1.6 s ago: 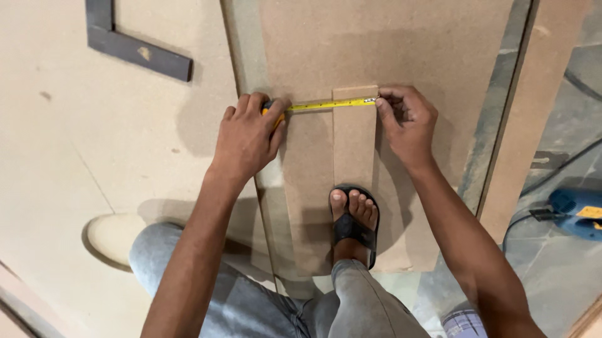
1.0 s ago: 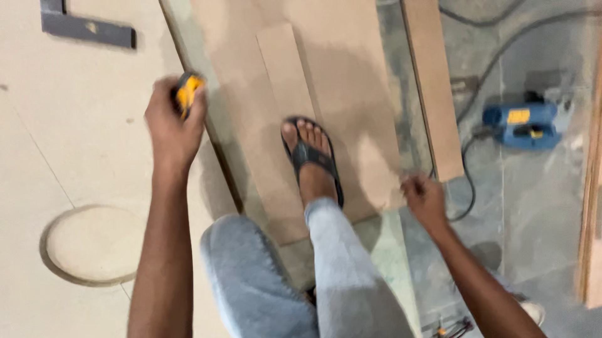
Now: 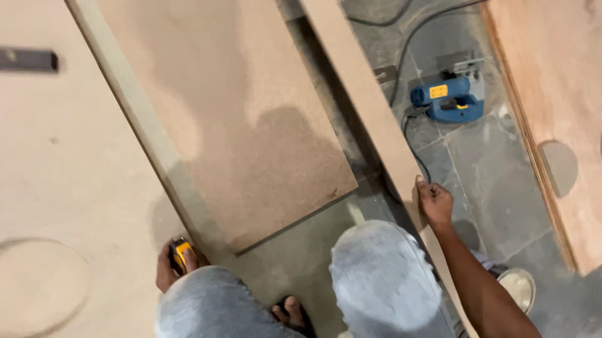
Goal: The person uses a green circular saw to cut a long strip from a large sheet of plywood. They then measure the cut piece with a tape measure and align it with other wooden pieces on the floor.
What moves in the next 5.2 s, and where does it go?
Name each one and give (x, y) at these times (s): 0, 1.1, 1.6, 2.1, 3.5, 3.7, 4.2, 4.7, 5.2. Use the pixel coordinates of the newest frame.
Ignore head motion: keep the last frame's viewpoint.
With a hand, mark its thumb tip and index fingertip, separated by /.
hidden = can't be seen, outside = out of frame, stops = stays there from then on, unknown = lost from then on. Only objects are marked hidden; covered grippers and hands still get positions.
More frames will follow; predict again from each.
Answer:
yellow and black tape measure: (182, 254) (97, 171) (37, 3) outside outside stops
narrow long wood strip: (390, 150) (404, 94) (406, 101) stops
large brown plywood sheet: (207, 66) (207, 66) (207, 66) (207, 66) (207, 66) (209, 33) (229, 51) (230, 42) (256, 109)
left hand: (183, 237)/(166, 229) (82, 167)/(62, 148) outside outside (111, 216)/(74, 201) (249, 243)/(219, 210) (264, 234)/(236, 198) (263, 217)/(234, 181) (265, 217)/(235, 182)
right hand: (419, 179)/(423, 193) (390, 18)/(385, 28) outside unknown

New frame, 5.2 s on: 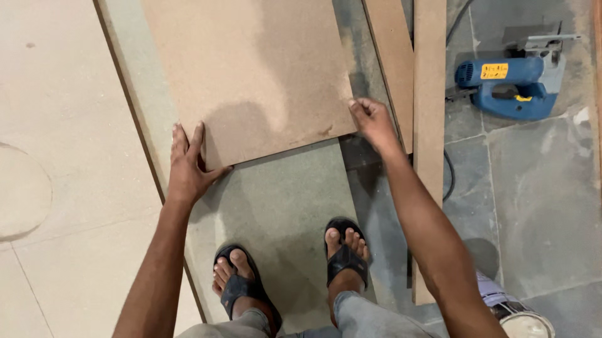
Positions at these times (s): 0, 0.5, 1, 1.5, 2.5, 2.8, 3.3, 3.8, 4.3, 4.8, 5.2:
narrow long wood strip: (429, 84) (428, 85) (439, 80) (437, 56) stops
wider wood strip with small holes: (387, 38) (387, 38) (387, 38) (390, 29) (362, 16) (308, 8) outside outside (290, 33) (295, 47) (300, 53)
large brown plywood sheet: (249, 47) (247, 42) (252, 40) outside stops
left hand: (231, 172)/(200, 123) (232, 173)/(198, 128) (232, 172)/(200, 127) (229, 160)/(203, 123) (360, 129)/(338, 102) (328, 127)/(311, 108) (279, 34)/(263, 12) (283, 65)/(268, 45) (279, 77)/(267, 59) (324, 142)/(294, 93) (319, 148)/(302, 100)
right hand: (354, 101)/(351, 108) (405, 160)/(444, 141) (408, 150)/(440, 127) (375, 90)/(405, 54) (366, 166)/(394, 133) (345, 168)/(368, 131) (337, 164)/(327, 160) (331, 145)/(320, 148) (333, 145)/(321, 147) (350, 129)/(350, 127) (334, 127)/(339, 119)

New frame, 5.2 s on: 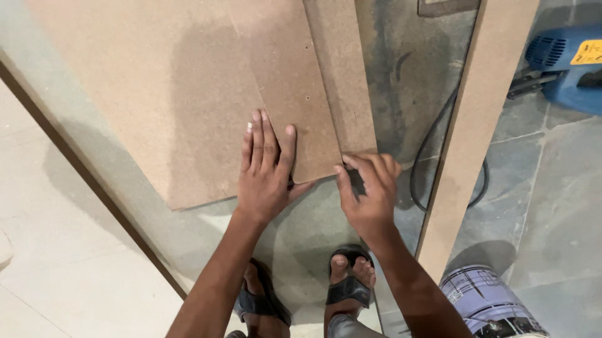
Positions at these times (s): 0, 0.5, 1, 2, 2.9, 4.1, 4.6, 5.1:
wider wood strip with small holes: (282, 61) outside outside (273, 28) (272, 5) outside outside outside
left hand: (317, 181)/(290, 126) (310, 180)/(286, 132) (316, 181)/(286, 134) (314, 186)/(283, 137) (312, 183)/(298, 140) (315, 180)/(293, 135) outside unknown
right hand: (337, 168)/(343, 157) (334, 171)/(344, 150) (307, 124)/(330, 91) (358, 151)/(357, 135) (346, 173)/(353, 159) (343, 171)/(358, 179) (361, 178)/(372, 183) outside

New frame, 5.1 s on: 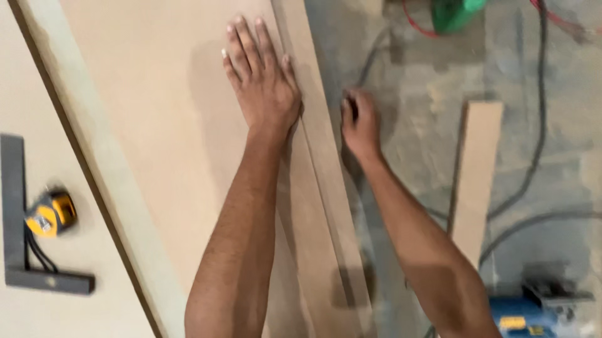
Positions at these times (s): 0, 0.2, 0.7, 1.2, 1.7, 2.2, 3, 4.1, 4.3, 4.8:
wider wood strip with small holes: (273, 141) (274, 93) outside outside outside outside outside outside outside (283, 179)
left hand: (286, 59)/(256, 22) outside outside outside outside outside outside outside outside (292, 109)/(283, 83)
right hand: (348, 106)/(349, 95) (329, 14)/outside outside outside (315, 16)/outside (317, 5)/outside (321, 23)/outside (321, 14)/outside (313, 3)/outside (309, 3)/outside

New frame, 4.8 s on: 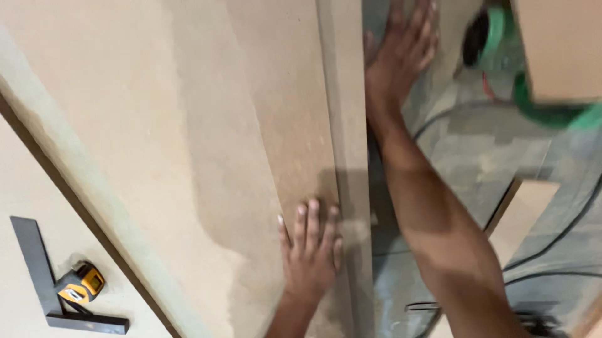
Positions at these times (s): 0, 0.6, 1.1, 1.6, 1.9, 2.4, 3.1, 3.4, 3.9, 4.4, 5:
wider wood strip with small holes: (296, 141) (296, 141) (296, 141) outside outside outside outside outside outside (292, 71) (333, 89)
left hand: (340, 223)/(332, 190) outside/(335, 325) outside outside outside outside outside outside (358, 195)/(338, 164) outside outside
right hand: (370, 36)/(402, 5) outside outside outside outside outside outside outside (421, 206)/(417, 188) (375, 39)/outside (372, 68)/(404, 33)

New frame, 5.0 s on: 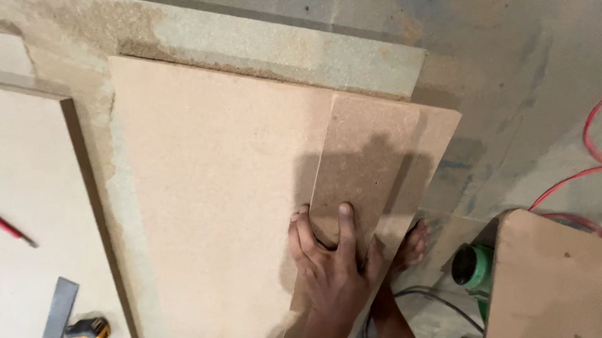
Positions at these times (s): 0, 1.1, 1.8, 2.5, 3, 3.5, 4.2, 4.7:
wider wood strip with small holes: (346, 216) outside stops
green circular saw: (536, 282) (536, 282) outside outside outside outside outside outside
left hand: (373, 240)/(345, 208) outside/(344, 314) outside outside outside stops
right hand: (380, 234)/(412, 224) outside/(450, 324) outside outside outside outside outside outside

